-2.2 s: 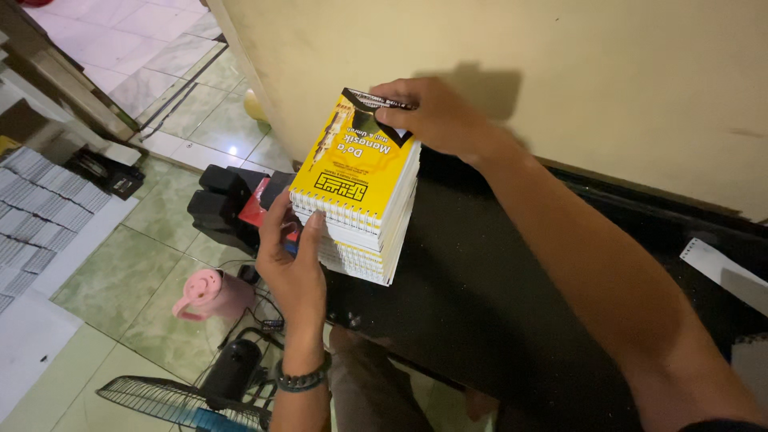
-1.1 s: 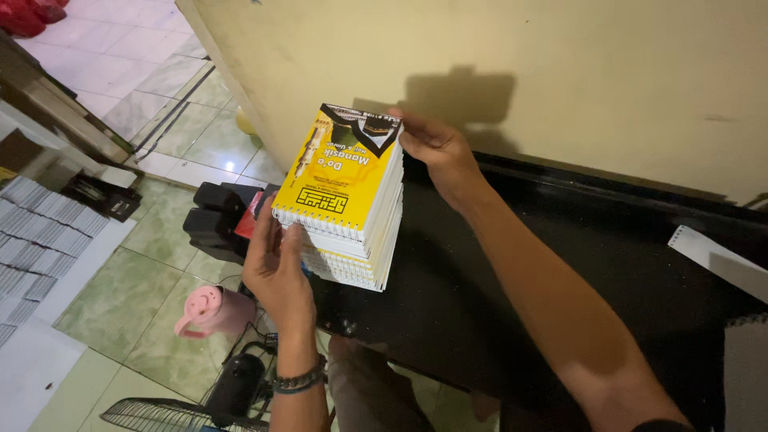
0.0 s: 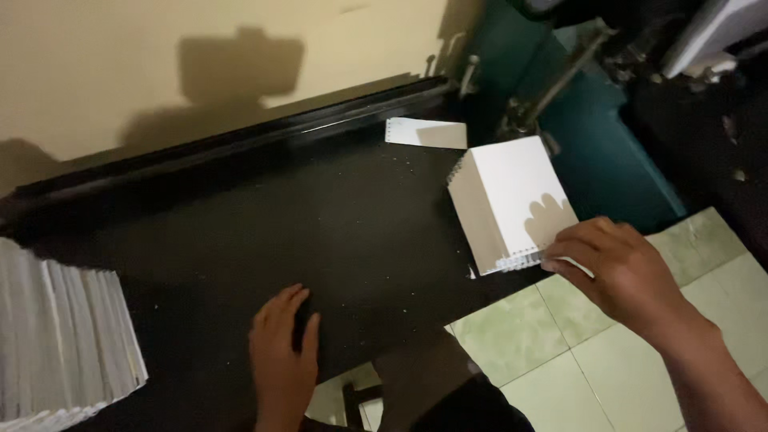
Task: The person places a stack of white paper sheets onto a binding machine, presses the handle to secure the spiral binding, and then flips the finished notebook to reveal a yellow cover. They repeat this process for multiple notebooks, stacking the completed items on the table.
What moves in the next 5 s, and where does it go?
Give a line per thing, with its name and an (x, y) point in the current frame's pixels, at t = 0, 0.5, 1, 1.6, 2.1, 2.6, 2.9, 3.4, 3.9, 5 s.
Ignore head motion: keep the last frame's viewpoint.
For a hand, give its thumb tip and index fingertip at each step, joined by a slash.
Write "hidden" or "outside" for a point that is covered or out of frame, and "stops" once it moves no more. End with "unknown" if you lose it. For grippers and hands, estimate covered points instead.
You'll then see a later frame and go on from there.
spiral notebook with yellow cover: (523, 198) (594, 242) (318, 354) (304, 350) (312, 292) (318, 268) (319, 265) (302, 183) (303, 180) (305, 177)
left hand: (316, 316)/(309, 292) (287, 330)/(287, 305) (337, 398)/(304, 340) (284, 364)/(284, 349) (301, 327)/(287, 301) (327, 320)/(277, 291) (335, 318)/(276, 279) (310, 224)/(260, 188) (311, 221)/(261, 189) (313, 223)/(270, 192)
right hand: (549, 269)/(546, 253) (663, 248)/(641, 238) (383, 343)/(363, 335) (366, 331)/(336, 310) (345, 241)/(329, 224) (364, 282)/(366, 247) (364, 316)/(368, 247) (336, 220)/(346, 175) stops

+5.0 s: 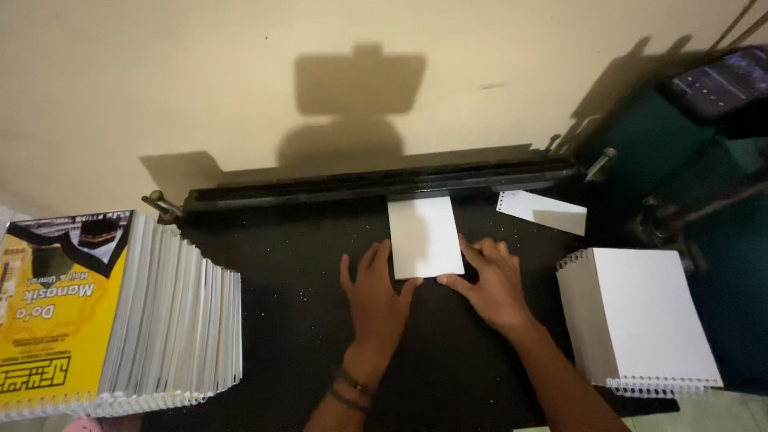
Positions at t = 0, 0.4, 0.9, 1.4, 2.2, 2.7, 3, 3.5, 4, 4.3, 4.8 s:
spiral notebook with yellow cover: (425, 236) (425, 236) (424, 236) (425, 239) (443, 323) (464, 375) (452, 338) (418, 365) (417, 364) (410, 371) (395, 376)
left hand: (419, 280)/(387, 242) (418, 280)/(385, 242) (417, 281)/(384, 241) (418, 282)/(385, 241) (404, 315)/(395, 288) (426, 395)/(423, 379) (461, 423)/(381, 347) (408, 399)/(399, 368) (417, 413)/(408, 373) (394, 408)/(380, 374) (361, 425)/(335, 384)
right hand: (441, 279)/(457, 238) (441, 279)/(458, 239) (441, 279)/(456, 237) (440, 279)/(456, 237) (472, 311)/(482, 289) (487, 377)/(478, 351) (467, 366)/(460, 334) (431, 420)/(445, 327) (428, 407)/(438, 320) (467, 338)/(462, 288) (458, 360)/(452, 324)

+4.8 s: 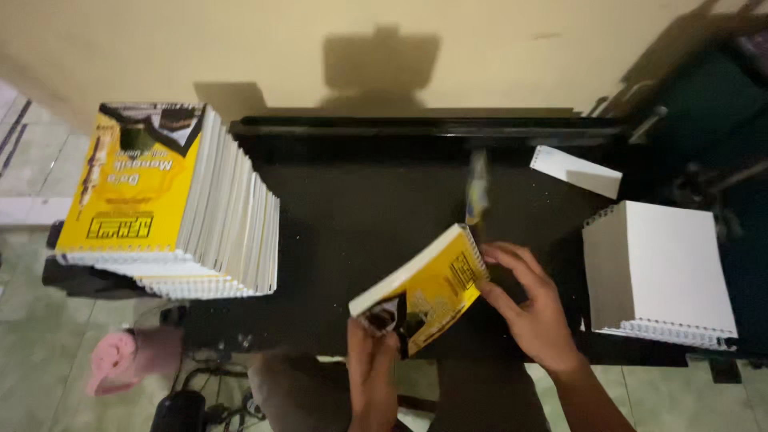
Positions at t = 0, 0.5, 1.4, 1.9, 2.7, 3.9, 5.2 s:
spiral notebook with yellow cover: (422, 292) (438, 296) (442, 299) (396, 334) (64, 128) (111, 182) (118, 173)
left hand: (387, 328)/(364, 297) (402, 319)/(396, 296) (402, 317)/(399, 305) (378, 331)/(371, 289) (51, 292)/outside (98, 259)/(55, 246) (84, 264)/(44, 244)
right hand: (484, 282)/(483, 249) (487, 303)/(481, 278) (490, 292)/(483, 275) (440, 312)/(408, 263) (69, 46)/(58, 16) (138, 133)/(134, 97) (208, 130)/(175, 88)

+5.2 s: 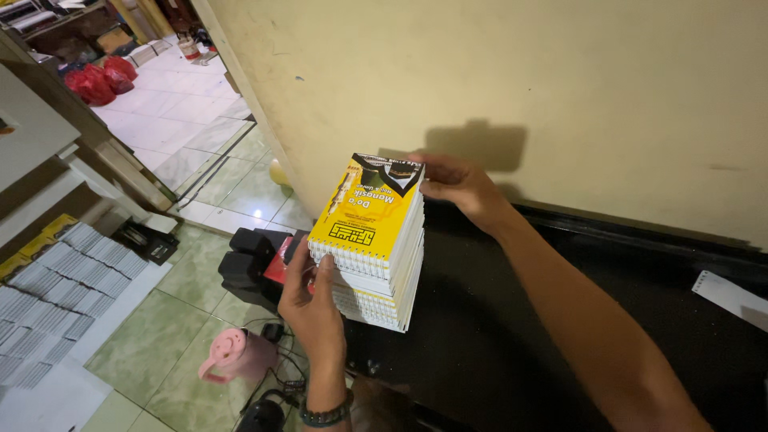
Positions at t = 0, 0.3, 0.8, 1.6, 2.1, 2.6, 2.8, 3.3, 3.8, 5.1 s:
spiral notebook with yellow cover: (368, 206) (369, 208) (368, 208) (349, 202) stops
spiral notebook with white outer page: outside outside outside outside outside outside outside (603, 412) (588, 399) (585, 338)
left hand: (326, 260)/(304, 241) (327, 261)/(307, 241) (324, 262)/(305, 243) (444, 343)/(450, 332) (514, 373)/(518, 355) (511, 369)/(521, 357) (585, 402)/(587, 366) (594, 411)/(580, 365) (561, 400)/(556, 356) (569, 381)/(552, 319)
right hand: (421, 191)/(410, 160) (421, 188)/(411, 161) (421, 179)/(410, 159) (561, 326)/(548, 311) outside outside outside outside/(634, 373) (637, 415)/(618, 380) (600, 402)/(627, 353)

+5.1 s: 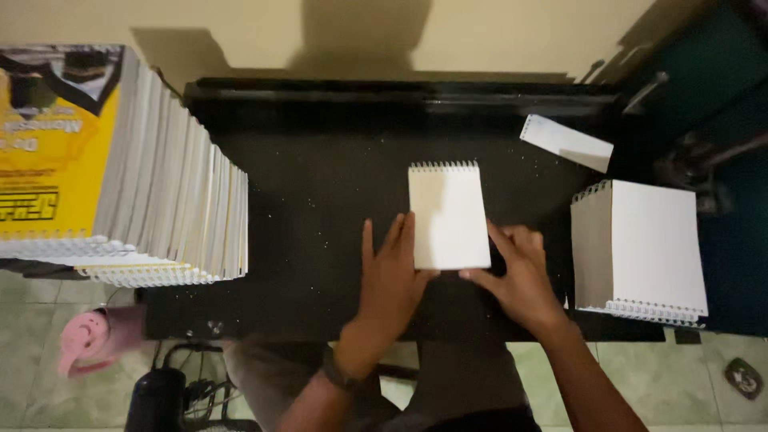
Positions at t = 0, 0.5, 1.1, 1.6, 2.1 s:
spiral notebook with white outer page: (449, 216) (445, 144) (445, 140) (457, 143) (454, 139)
left hand: (436, 267)/(412, 211) (430, 194)/(404, 145) stops
right hand: (465, 274)/(484, 221) (451, 202)/(474, 156) (451, 196)/(475, 153) stops

